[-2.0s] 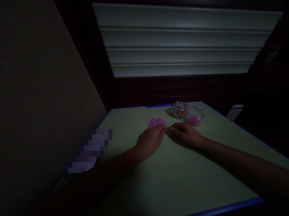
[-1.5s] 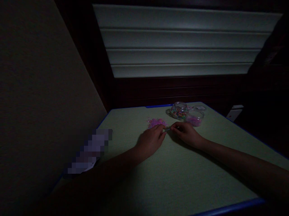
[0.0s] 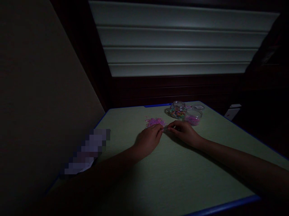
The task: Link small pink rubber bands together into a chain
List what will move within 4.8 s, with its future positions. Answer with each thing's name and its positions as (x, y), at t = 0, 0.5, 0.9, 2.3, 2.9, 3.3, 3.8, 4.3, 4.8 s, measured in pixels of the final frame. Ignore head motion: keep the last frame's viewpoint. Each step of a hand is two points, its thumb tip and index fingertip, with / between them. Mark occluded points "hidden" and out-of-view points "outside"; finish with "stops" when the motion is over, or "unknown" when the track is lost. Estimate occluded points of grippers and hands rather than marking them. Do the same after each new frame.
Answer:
right hand: (170, 129)/(167, 129) (170, 129)/(168, 129) (177, 123)/(175, 124) (167, 130)/(169, 131) (170, 128)/(170, 130) (168, 129)/(168, 132) (170, 126)/(170, 129) (174, 129)/(171, 129) (172, 129)/(170, 130)

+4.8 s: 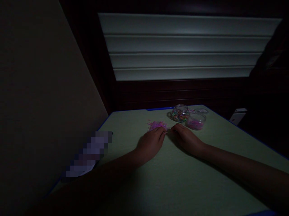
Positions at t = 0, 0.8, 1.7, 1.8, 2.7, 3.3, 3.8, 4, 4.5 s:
small pink rubber band: hidden hidden hidden hidden hidden (199, 112) (179, 118) hidden hidden
right hand: (175, 133)/(172, 134) (172, 131)/(171, 135) (173, 132)/(171, 134) (173, 132)/(171, 134) (179, 132)/(174, 133) (203, 114)/(204, 117) (182, 122)/(178, 121) (173, 129)/(170, 128) (171, 129)/(171, 131)

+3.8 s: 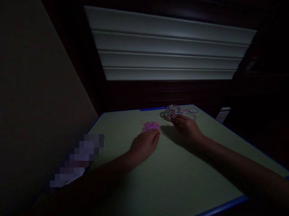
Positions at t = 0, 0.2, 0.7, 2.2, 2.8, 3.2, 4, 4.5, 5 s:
small pink rubber band: (172, 118) hidden hidden (174, 125) (169, 128) (167, 129) (166, 131) (164, 133) hidden
left hand: (159, 136)/(160, 136) (159, 136)/(160, 137) (159, 136)/(160, 137) (159, 136)/(161, 136) (159, 135)/(160, 130) (160, 135)/(160, 131) (158, 134)/(159, 135) stops
right hand: (175, 122)/(171, 121) (166, 129)/(163, 128) (165, 129)/(164, 131) (173, 126)/(170, 126) (169, 127)/(168, 129) (168, 131)/(166, 132) stops

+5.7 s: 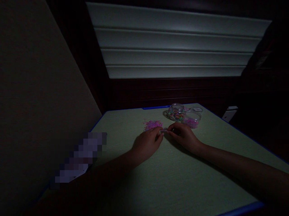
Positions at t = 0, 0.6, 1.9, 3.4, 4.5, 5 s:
left hand: (163, 135)/(164, 130) (163, 135)/(164, 134) (163, 134)/(163, 136) (163, 135)/(163, 136) (162, 135)/(162, 136) (162, 133)/(162, 132)
right hand: (168, 132)/(168, 132) (169, 133)/(168, 133) (172, 133)/(169, 133) (167, 128)/(164, 127) (172, 126)/(168, 127) (172, 125)/(170, 126)

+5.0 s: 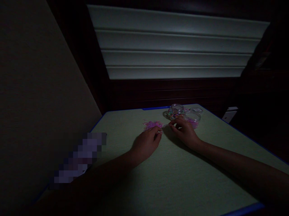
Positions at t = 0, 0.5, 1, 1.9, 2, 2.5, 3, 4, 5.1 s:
small pink rubber band: (170, 125) (167, 129) (167, 129) hidden hidden hidden hidden hidden hidden
right hand: (172, 126)/(169, 127) (170, 131)/(167, 131) (170, 131)/(166, 131) (169, 131)/(166, 130) (169, 131)/(166, 129) (168, 131)/(165, 130) (169, 132)/(166, 132) (170, 131)/(167, 131) (197, 111)/(197, 115)

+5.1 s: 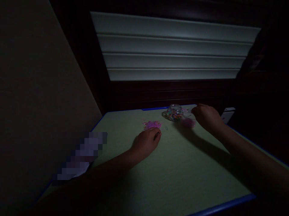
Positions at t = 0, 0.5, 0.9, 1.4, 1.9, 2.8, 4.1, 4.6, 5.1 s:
left hand: (160, 135)/(161, 136) (160, 135)/(161, 135) (160, 135)/(161, 135) (160, 135)/(161, 136) (161, 135)/(162, 131) (161, 134)/(161, 136) (161, 133)/(162, 130) (160, 132)/(160, 134) (160, 134)/(161, 135)
right hand: (195, 111)/(195, 114) (175, 124)/(170, 123) (167, 132)/(170, 131) (170, 127)/(169, 129) (172, 128)/(170, 127) (169, 133)/(165, 128) (170, 130)/(166, 130) stops

